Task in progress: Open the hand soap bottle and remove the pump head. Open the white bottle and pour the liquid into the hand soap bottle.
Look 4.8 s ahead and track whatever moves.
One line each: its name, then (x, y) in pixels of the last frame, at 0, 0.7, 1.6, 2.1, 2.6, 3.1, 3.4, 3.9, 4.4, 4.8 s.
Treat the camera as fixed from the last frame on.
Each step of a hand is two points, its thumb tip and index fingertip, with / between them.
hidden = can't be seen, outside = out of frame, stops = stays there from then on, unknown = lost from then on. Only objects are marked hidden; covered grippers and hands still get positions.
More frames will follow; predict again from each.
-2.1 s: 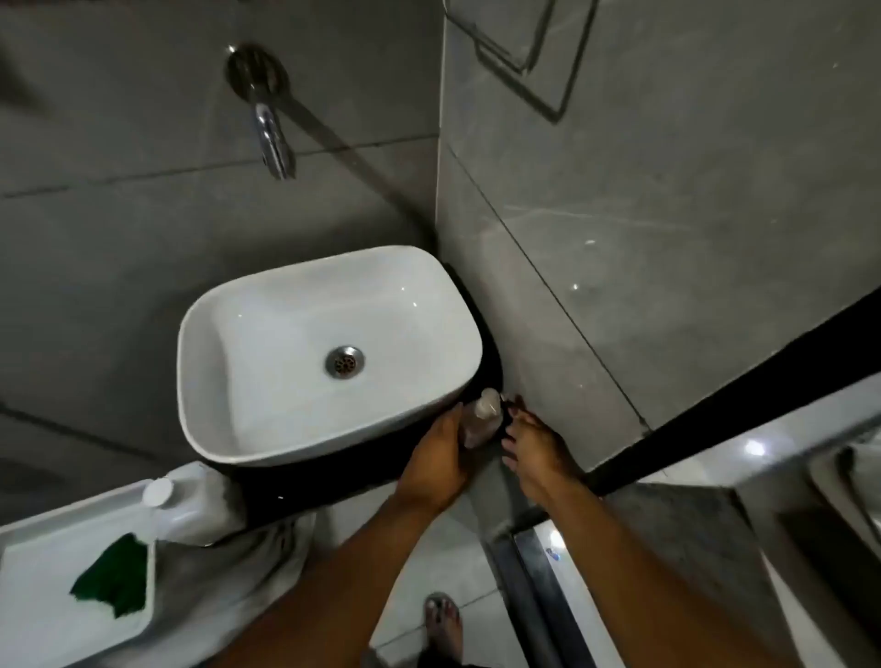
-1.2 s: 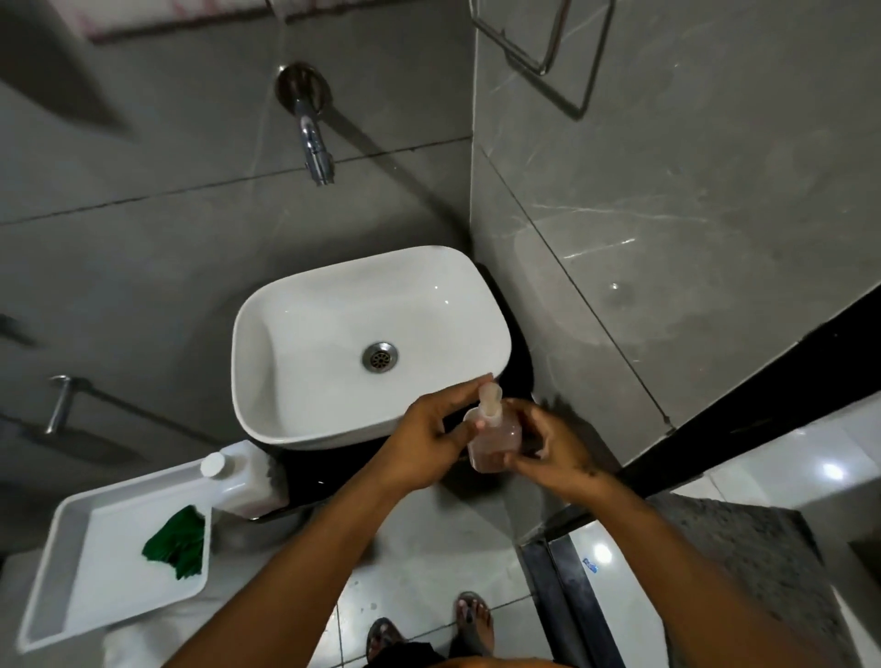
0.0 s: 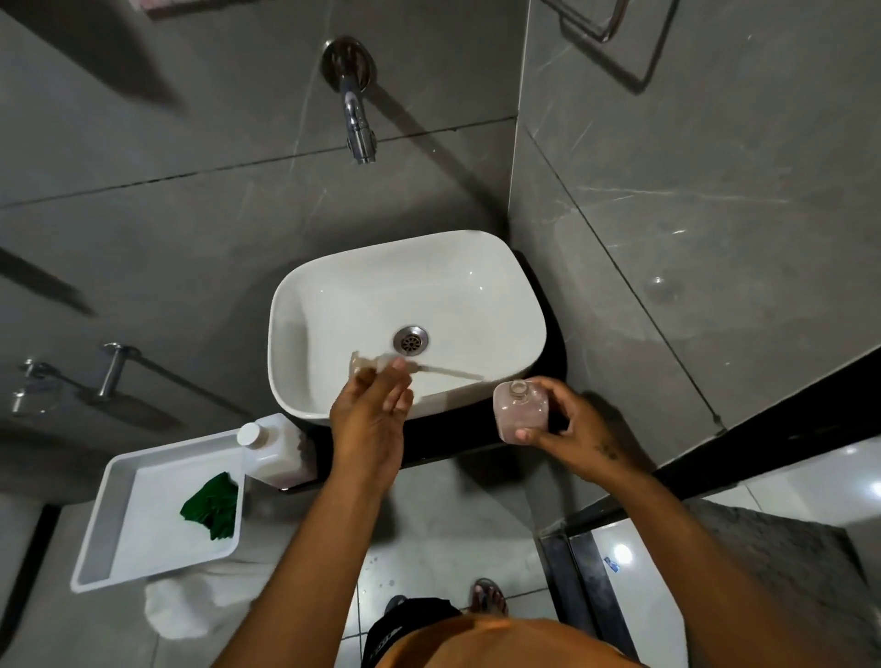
soap pump head with tube: (388, 364) (408, 437) (413, 437) (405, 441) stops
white square plastic bottle: (279, 452) (279, 452) (279, 452) (279, 452) (276, 454) (279, 455) (273, 449) (270, 449) (259, 458) (237, 479)
small white bottle cap: (251, 435) (251, 435) (251, 435) (251, 435) (251, 434) (233, 436) (228, 429) (236, 423) (243, 387) (332, 453)
left hand: (406, 366)/(386, 364) (417, 426)/(411, 430) (426, 433)/(424, 424) (326, 505)/(315, 508) (276, 482)/(258, 429) (284, 481)/(262, 420) (278, 477)/(254, 417) (277, 477)/(250, 418) (269, 485)/(240, 429) (245, 509)/(214, 452)
right hand: (520, 438)/(525, 387) (529, 430)/(531, 386) (542, 450)/(556, 433) (371, 481)/(374, 471) (297, 447)/(293, 451) (256, 450)/(247, 432) (234, 440)/(234, 412) (225, 463)/(241, 415) (241, 406)/(226, 384) (322, 461)/(334, 473)

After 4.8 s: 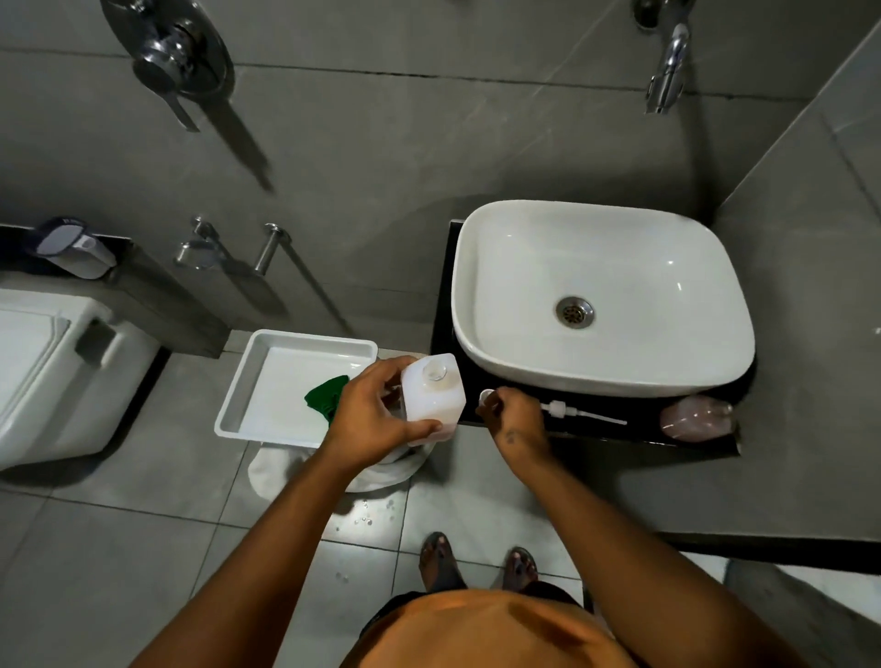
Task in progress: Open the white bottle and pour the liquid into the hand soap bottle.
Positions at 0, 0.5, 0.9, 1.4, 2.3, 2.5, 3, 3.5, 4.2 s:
clear pink hand soap bottle: (695, 420) (695, 420) (700, 419) (690, 423) (653, 402) (652, 398) (651, 394) stops
white square plastic bottle: (432, 397) (436, 398) (496, 400) (542, 378) (568, 314) (570, 310) (566, 299) (568, 298) (565, 291)
left hand: (437, 428)/(420, 366) (446, 433)/(429, 366) (500, 442)/(491, 369) (547, 420)/(539, 348) (558, 355)/(617, 284) (559, 351)/(619, 285) (555, 345)/(618, 281) (556, 349)/(621, 281) (557, 339)/(619, 273)
right hand: (482, 404)/(492, 418) (546, 406)/(557, 411) (663, 410)/(725, 432) (661, 428)/(716, 406) (640, 433)/(690, 364) (633, 429)/(687, 359) (636, 426)/(686, 355) stops

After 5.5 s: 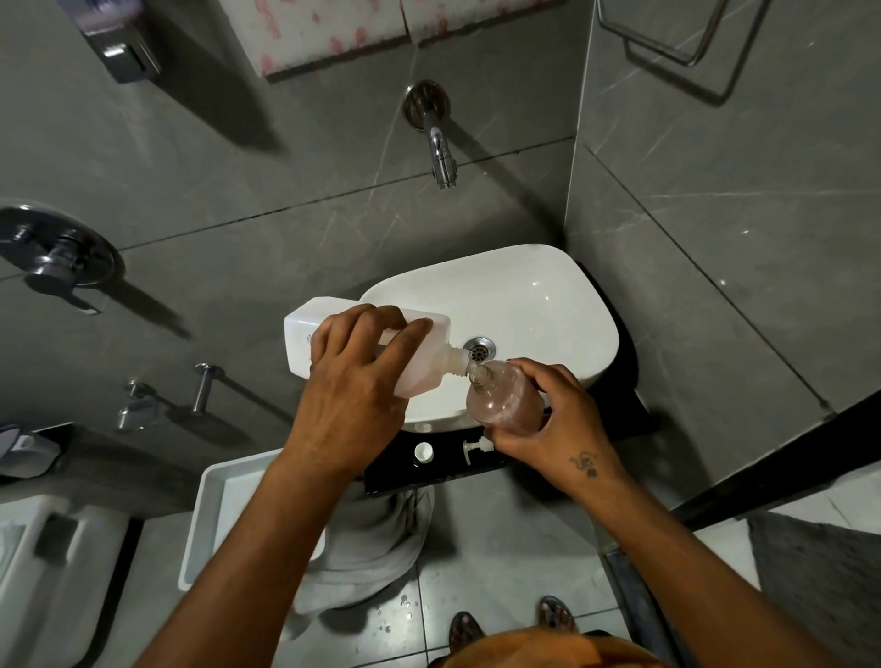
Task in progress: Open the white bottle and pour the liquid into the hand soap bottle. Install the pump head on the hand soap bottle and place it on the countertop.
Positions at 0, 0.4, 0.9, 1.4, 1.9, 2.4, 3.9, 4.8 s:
clear pink hand soap bottle: (505, 399) (505, 397) (510, 396) (512, 393) (506, 391) (549, 407) (601, 432) (584, 427)
soap pump head with tube: (483, 445) (483, 445) (483, 445) (483, 445) (483, 445) (483, 445) (497, 431) (582, 321)
white square plastic bottle: (379, 347) (379, 344) (383, 341) (390, 340) (401, 351) (346, 450) (363, 448) (363, 448)
left hand: (393, 389)/(407, 322) (391, 386)/(408, 320) (397, 380)/(413, 315) (402, 381)/(419, 315) (415, 387)/(426, 316) (372, 450)/(317, 440) (491, 429)/(486, 440) (542, 353)/(526, 346)
right hand: (488, 433)/(507, 360) (488, 433)/(506, 360) (494, 431)/(511, 359) (496, 428)/(512, 357) (488, 426)/(507, 360) (530, 443)/(552, 386) (585, 473)/(602, 409) (578, 496)/(568, 437)

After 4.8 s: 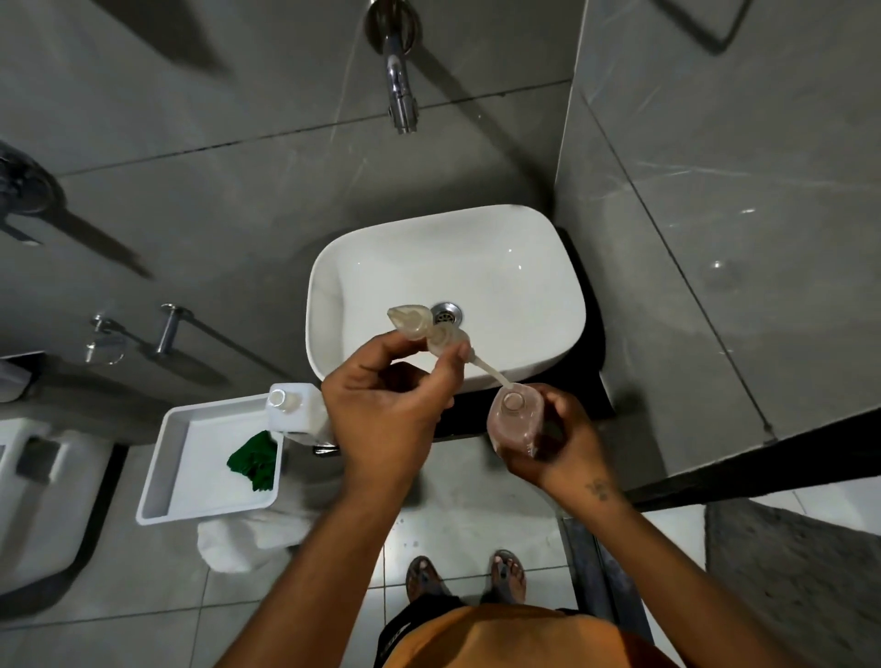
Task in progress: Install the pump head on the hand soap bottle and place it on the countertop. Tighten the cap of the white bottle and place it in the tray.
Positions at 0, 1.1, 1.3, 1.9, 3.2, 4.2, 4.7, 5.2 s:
clear pink hand soap bottle: (516, 420) (475, 413) (466, 412) (453, 416) (550, 412) (575, 394) stops
soap pump head with tube: (443, 337) (457, 380) (449, 380) (420, 390) (556, 388) (590, 376) (602, 375) (602, 375)
left hand: (458, 346)/(440, 337) (460, 402)/(466, 370) (467, 404)/(461, 372) (446, 413)/(448, 382) (562, 415)/(558, 389) (566, 405)/(568, 398) (441, 431)/(427, 410) (289, 444)/(259, 404)
right hand: (494, 493)/(500, 427) (443, 440)/(474, 371) (444, 442)/(465, 372) (434, 445)/(452, 370) (579, 403)/(566, 403) (599, 391)/(599, 381) (477, 426)/(481, 419) (359, 436)/(384, 415)

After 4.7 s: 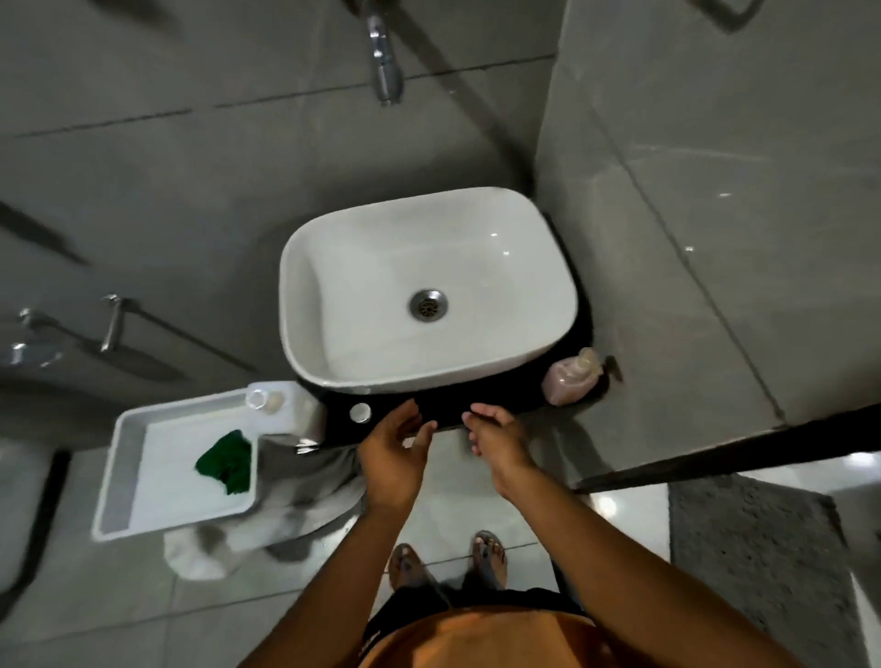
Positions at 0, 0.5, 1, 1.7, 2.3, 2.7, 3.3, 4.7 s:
white square plastic bottle: (286, 412) (277, 415) (281, 419) (370, 425) (363, 419) (355, 410) (370, 412) (100, 501)
small white bottle cap: (359, 412) (352, 414) (331, 418) (363, 411) (343, 413) (331, 398) (360, 381) (57, 500)
left hand: (432, 426)/(416, 404) (268, 450)/(231, 409) (287, 449)/(265, 399) (380, 464)/(356, 388) (374, 453)/(347, 384) (369, 444)/(340, 376) (380, 438)/(339, 359) (104, 521)/(72, 504)
right hand: (466, 418)/(470, 410) (342, 434)/(367, 411) (335, 434)/(343, 418) (400, 412)/(359, 403) (344, 415)/(399, 400) (336, 402)/(393, 384) (392, 363)/(381, 373) (105, 471)/(111, 475)

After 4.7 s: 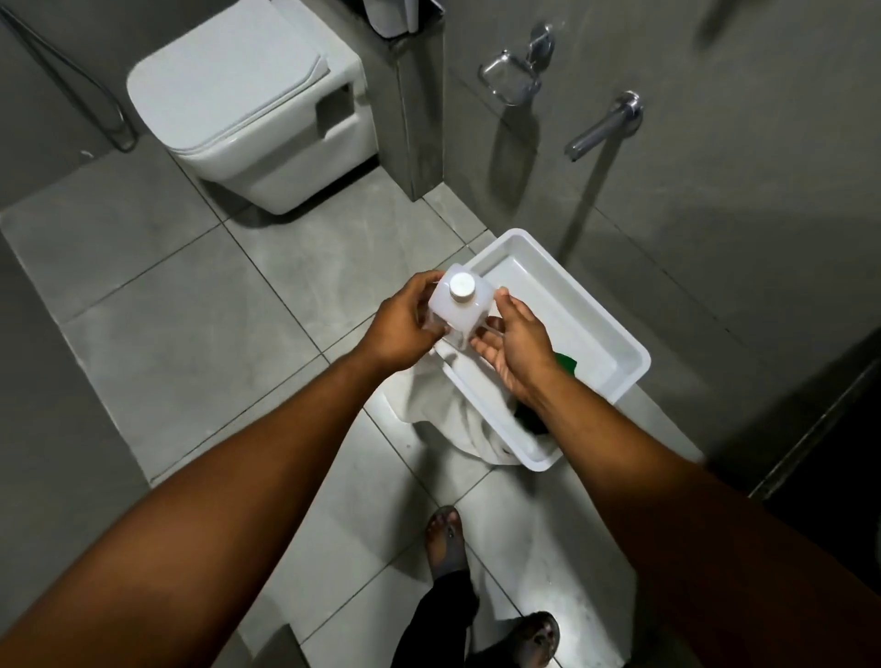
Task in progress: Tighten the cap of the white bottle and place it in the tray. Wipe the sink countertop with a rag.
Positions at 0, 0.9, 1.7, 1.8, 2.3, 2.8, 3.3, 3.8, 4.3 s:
green rag: (553, 381) (532, 361) outside outside outside outside outside (820, 632) (806, 592)
left hand: (445, 330)/(441, 281) (496, 416)/(491, 368) outside outside outside outside outside outside outside
right hand: (497, 293)/(488, 294) (528, 375)/(544, 359) outside outside outside outside outside outside/(854, 643) (810, 615)/(817, 574)

